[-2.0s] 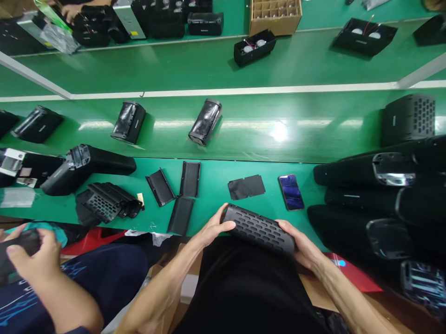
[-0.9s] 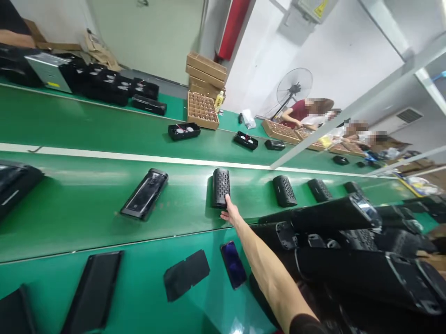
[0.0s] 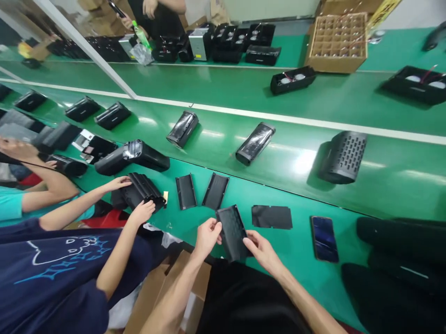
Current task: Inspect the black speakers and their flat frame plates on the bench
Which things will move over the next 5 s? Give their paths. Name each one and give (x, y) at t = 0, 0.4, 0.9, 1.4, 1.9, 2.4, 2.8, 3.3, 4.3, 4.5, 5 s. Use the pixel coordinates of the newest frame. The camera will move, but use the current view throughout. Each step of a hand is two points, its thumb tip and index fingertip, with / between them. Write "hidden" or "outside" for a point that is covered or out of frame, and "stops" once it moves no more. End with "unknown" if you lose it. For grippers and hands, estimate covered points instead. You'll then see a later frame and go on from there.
curved black frame plate: (233, 233) (260, 251) (268, 247) (269, 247) stops
left hand: (223, 223)/(219, 231) (236, 216)/(240, 220) (240, 227)/(243, 225) (243, 232)/(244, 225) (242, 231)/(242, 226) (241, 231)/(242, 226) (243, 233)/(244, 225) stops
right hand: (243, 238)/(241, 235) (275, 241)/(264, 240) (297, 247)/(293, 249) (296, 245)/(292, 247) (296, 247)/(291, 246) (297, 249)/(292, 244) (298, 249)/(293, 245) (297, 248)/(292, 243) (293, 242)/(292, 246) stops

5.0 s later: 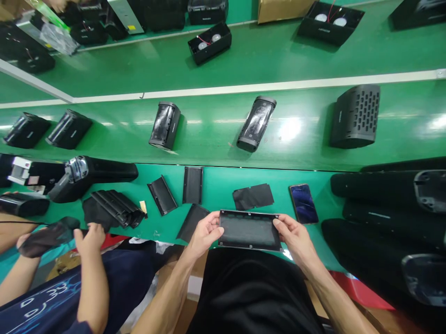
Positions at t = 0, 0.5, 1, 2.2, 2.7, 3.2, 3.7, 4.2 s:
right hand: (273, 219)/(275, 223) (274, 218)/(273, 222) (276, 219)/(274, 224) (281, 220)/(273, 215) stops

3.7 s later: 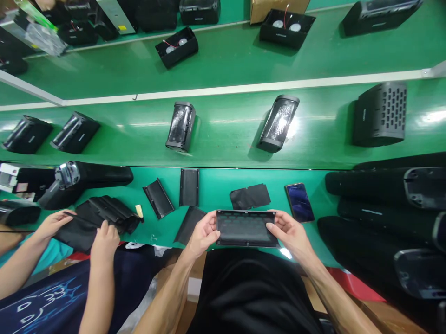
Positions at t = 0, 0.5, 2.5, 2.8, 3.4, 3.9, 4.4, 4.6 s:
curved black frame plate: (247, 228) (246, 228) (225, 209) (213, 193) (223, 207) (226, 224) (236, 224) hidden
black speaker body: (278, 123) (278, 123) (278, 122) (266, 117) (225, 217) (222, 259) (230, 258) (235, 254)
left hand: (221, 232)/(223, 213) (221, 232)/(224, 213) (172, 195)/(184, 194) (185, 199)/(196, 190) (213, 199)/(240, 191) (221, 223)/(246, 198) (232, 216)/(247, 194) (233, 211)/(238, 192)
right hand: (267, 223)/(267, 214) (268, 221)/(268, 215) (288, 125)/(292, 124) (262, 122)/(269, 122) (250, 210)/(265, 168) (249, 228)/(264, 182) unknown

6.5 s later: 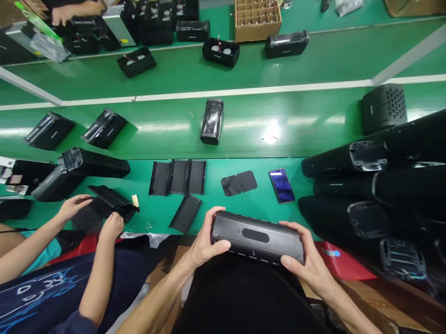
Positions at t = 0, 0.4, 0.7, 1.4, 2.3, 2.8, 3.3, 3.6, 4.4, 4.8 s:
curved black frame plate: hidden hidden hidden hidden (251, 224) (251, 217) (252, 210) (256, 189) (297, 113) (297, 113)
black speaker body: (257, 238) (255, 236) (257, 239) (257, 240) (252, 227) (250, 221) (251, 214) (255, 192) (292, 116) (292, 116)
curved black frame plate: (185, 213) (185, 213) (185, 213) (185, 213) (185, 213) (185, 213) (185, 213) (185, 213) (191, 214) (196, 216)
left hand: (229, 245)/(223, 210) (231, 245)/(221, 207) (233, 253)/(222, 211) (228, 250)/(225, 218) (230, 206)/(229, 204) (229, 201)/(230, 199) (228, 191)/(229, 186) (217, 178)/(219, 176) (185, 205)/(185, 205) (188, 205)/(186, 210)
right hand: (282, 255)/(286, 225) (277, 252)/(282, 218) (276, 255)/(285, 222) (280, 255)/(284, 221) (272, 218)/(271, 213) (271, 218)/(264, 217) (272, 218)/(267, 211) (276, 195)/(272, 191) unknown

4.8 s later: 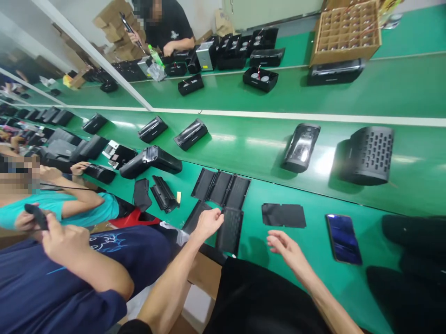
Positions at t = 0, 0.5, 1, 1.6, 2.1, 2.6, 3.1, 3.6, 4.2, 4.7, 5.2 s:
curved black frame plate: (229, 230) (286, 250) (294, 260) (299, 261) (302, 263) (300, 261) (299, 260) (298, 261) (296, 257) stops
left hand: (224, 216)/(221, 221) (247, 219)/(249, 234) (263, 239)/(260, 242) (266, 245)/(265, 244) (269, 251)/(269, 246) (268, 249)/(269, 243) (267, 249)/(267, 243) (266, 250)/(266, 243) (266, 244)/(265, 242) (266, 241)/(265, 240) (266, 239)/(265, 239)
right hand: (270, 235)/(269, 232) (316, 251)/(304, 246) (327, 262)/(314, 250) (329, 260)/(319, 249) (334, 269)/(325, 250) (331, 272)/(323, 247) (331, 275)/(324, 247) (330, 286)/(324, 249) (327, 273)/(321, 246) (325, 264)/(319, 247) (325, 264)/(318, 246)

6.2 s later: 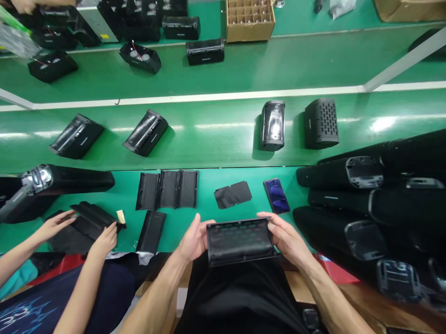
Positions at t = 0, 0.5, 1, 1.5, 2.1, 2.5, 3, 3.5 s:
curved black frame plate: (240, 241) (219, 217) (202, 198) (211, 194) (223, 210) (230, 214) (230, 210) hidden
black speaker body: (272, 125) (272, 125) (252, 127) (238, 158) (229, 211) (234, 217) (238, 214) (246, 220)
left hand: (202, 213)/(219, 229) (212, 196)/(238, 224) (188, 185)/(217, 187) (195, 186)/(221, 185) (216, 201)/(232, 188) (224, 204)/(239, 192) (229, 205)/(240, 193) (219, 208)/(223, 190)
right hand: (267, 222)/(257, 214) (271, 146)/(272, 142) (248, 130)/(262, 125) (247, 161)/(251, 151) (235, 214)/(253, 181) (238, 217)/(256, 184) (249, 219)/(261, 186) (261, 236)/(283, 207)

